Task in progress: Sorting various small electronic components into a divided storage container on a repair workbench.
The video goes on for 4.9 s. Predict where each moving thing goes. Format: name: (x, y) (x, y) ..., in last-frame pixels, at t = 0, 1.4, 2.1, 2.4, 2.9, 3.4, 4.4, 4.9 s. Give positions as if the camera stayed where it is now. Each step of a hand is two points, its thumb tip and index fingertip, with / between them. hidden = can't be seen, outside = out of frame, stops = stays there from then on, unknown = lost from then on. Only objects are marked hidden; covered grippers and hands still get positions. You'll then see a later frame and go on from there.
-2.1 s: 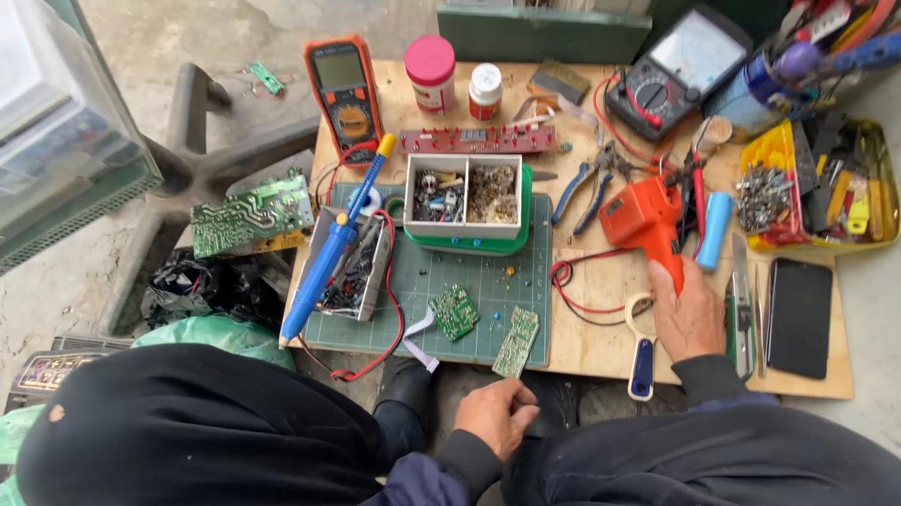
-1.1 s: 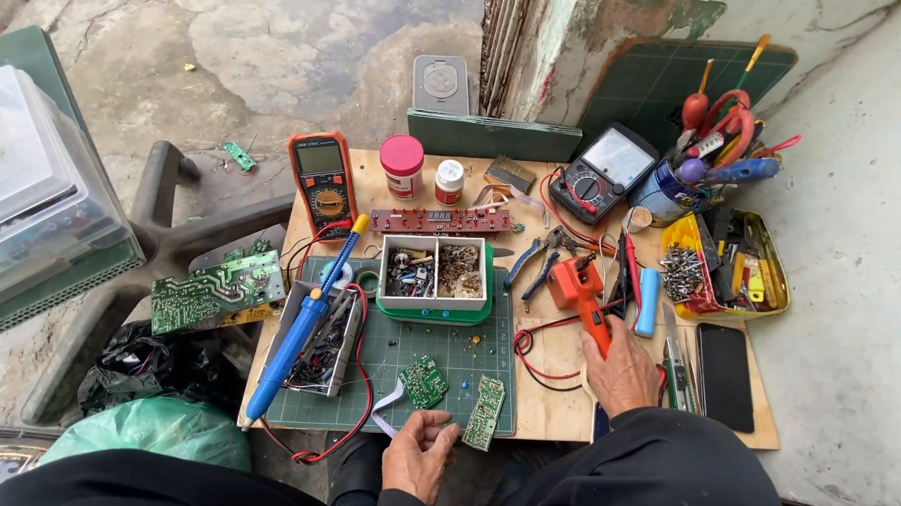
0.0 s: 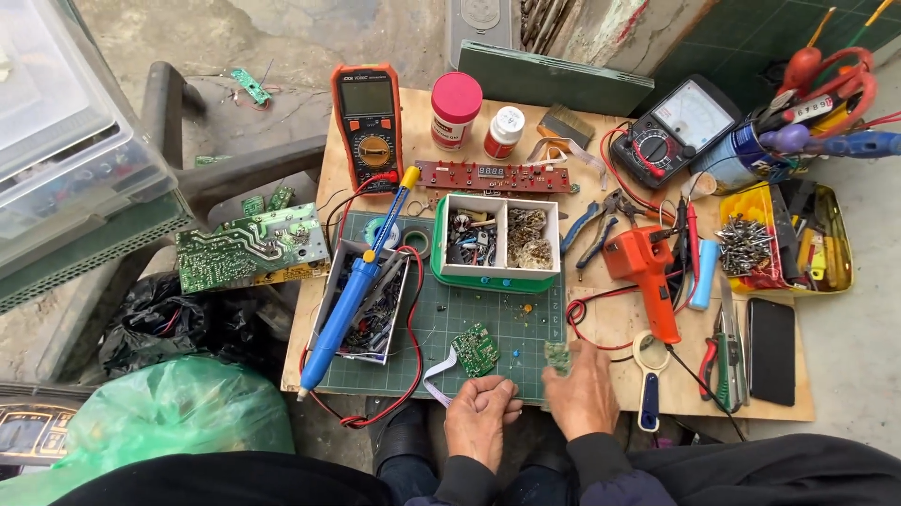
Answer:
narrow green circuit board: (558, 360) (585, 376) stops
bunch of small blue and yellow components: (515, 354) hidden (513, 351) (476, 347) (475, 342) (485, 342) (479, 332) (467, 329)
left hand: (508, 383)/(505, 383) (522, 335)/(520, 330) (490, 326)/(523, 320) (472, 324)/(488, 316) (466, 323)/(487, 316) (461, 320)/(491, 312) (456, 313)/(484, 301) (446, 305)/(472, 295)
right hand: (548, 368)/(573, 347) (546, 324)/(544, 322) (552, 343)/(531, 333) (534, 314)/(538, 306) (529, 312)/(531, 316) (530, 309)/(533, 309) (553, 257)/(548, 257) (567, 256)/(551, 274)

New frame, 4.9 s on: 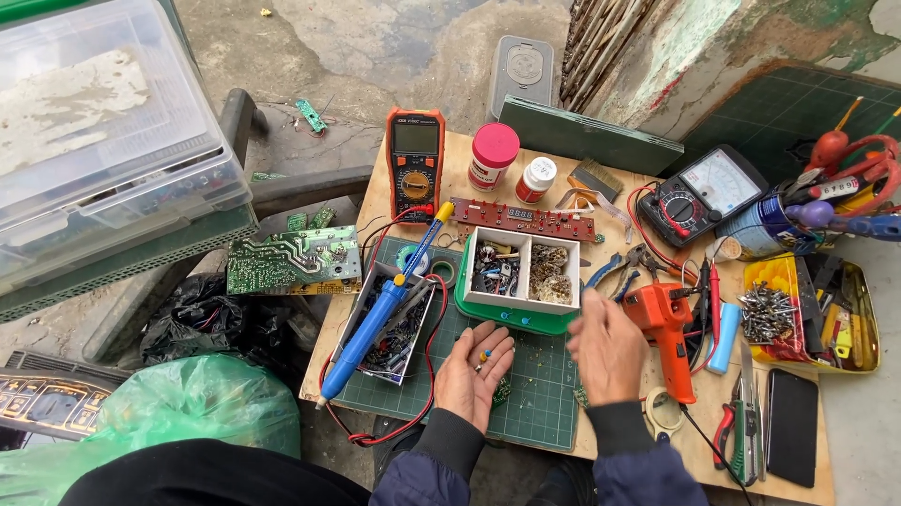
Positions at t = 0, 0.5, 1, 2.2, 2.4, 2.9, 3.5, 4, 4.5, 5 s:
square green circuit board with ribbon cable: (501, 391) (501, 391) (501, 391) (501, 391) (501, 391) (501, 391) (486, 380) (470, 413) hidden hidden
bunch of small blue and yellow components: (483, 358) (486, 357) (486, 354) (425, 397) (423, 401) (423, 405) (413, 410) (385, 399) (378, 402) (436, 415)
left hand: (466, 332)/(491, 326) (456, 333)/(493, 326) (462, 334)/(494, 329) (406, 381)/(433, 373) (404, 383)/(430, 372) (395, 388)/(429, 376) (381, 392)/(419, 381) (346, 380)/(388, 370) (344, 382)/(389, 374) (410, 389)/(445, 385)
right hand: (586, 299)/(569, 315) (526, 329)/(531, 318) (515, 338)/(514, 325) (458, 340)/(460, 335) (457, 344)/(459, 344) (513, 386)/(519, 373) (497, 386)/(501, 388) (492, 404)/(483, 393) (359, 180)/(351, 160) (530, 359)/(525, 350)

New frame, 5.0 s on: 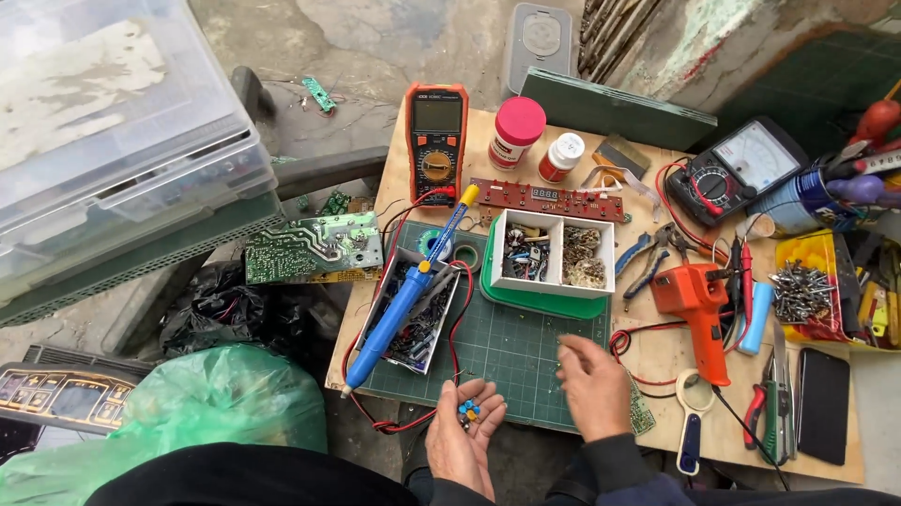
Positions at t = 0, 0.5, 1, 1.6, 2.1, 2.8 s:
bunch of small blue and yellow components: (469, 412) (475, 412) (491, 414) (499, 415) (482, 418) (522, 423)
left hand: (441, 386)/(477, 381) (454, 384)/(486, 382) (472, 385)/(504, 386) (482, 386)/(507, 387) (470, 383)/(491, 400) (516, 390)/(520, 412)
right hand: (562, 351)/(555, 342) (529, 339)/(527, 335) (541, 356)/(549, 326) (626, 336)/(628, 327) (623, 315)/(624, 320) (810, 297)/(810, 304)

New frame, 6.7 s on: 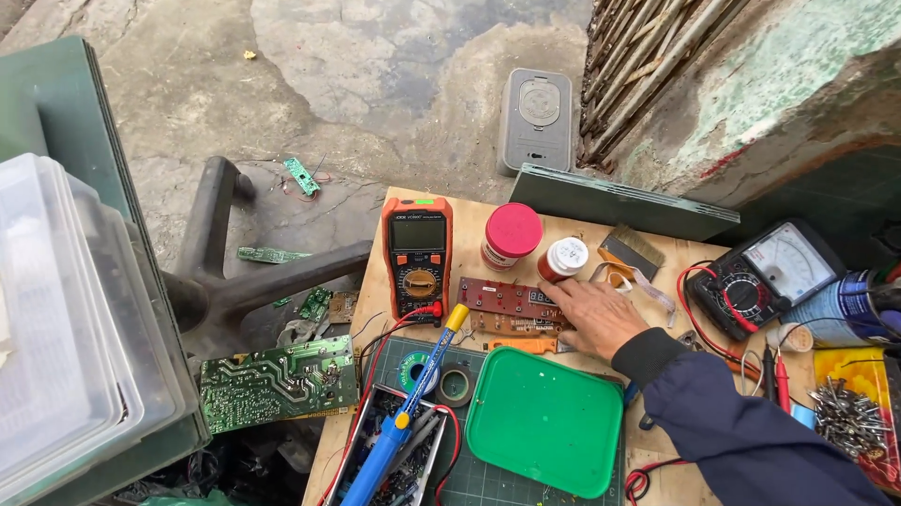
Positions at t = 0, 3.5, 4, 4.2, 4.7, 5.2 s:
long red display circuit board: (535, 302) (273, 410) stops
right hand: (564, 335)/(543, 285) (605, 314)/(605, 318) (608, 318)/(607, 319) (601, 321)/(606, 318) (604, 319)/(610, 314) (610, 315)/(609, 322)

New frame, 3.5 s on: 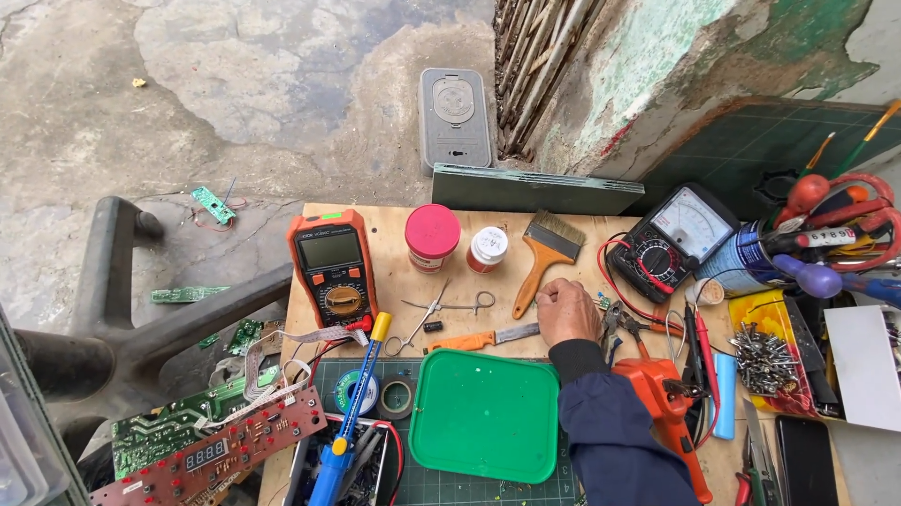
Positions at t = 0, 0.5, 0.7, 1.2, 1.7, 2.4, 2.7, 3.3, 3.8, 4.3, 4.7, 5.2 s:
right hand: (542, 298)/(542, 302) (544, 301)/(544, 302) (538, 306)/(543, 302) (541, 303)/(547, 297) (544, 298)/(545, 306) outside outside outside/(519, 478) outside/(488, 501) outside outside outside

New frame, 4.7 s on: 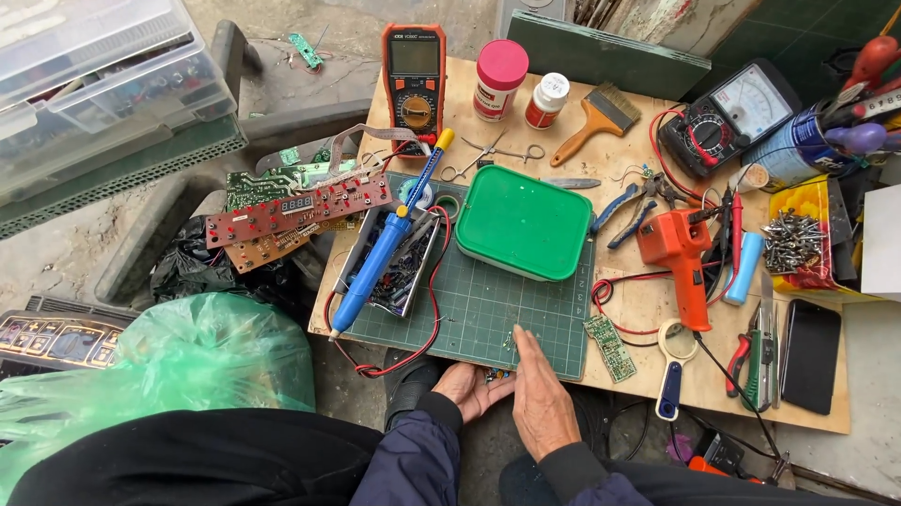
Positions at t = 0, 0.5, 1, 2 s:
bunch of small blue and yellow components: (497, 375) (496, 375) (497, 376) (471, 395)
left hand: (491, 349)/(505, 338) (494, 354)/(506, 341) (498, 352)/(513, 344) (471, 345)/(477, 370)
right hand: (518, 371)/(518, 327) (525, 372)/(522, 323) (532, 394)/(531, 342) (572, 264)/(570, 267)

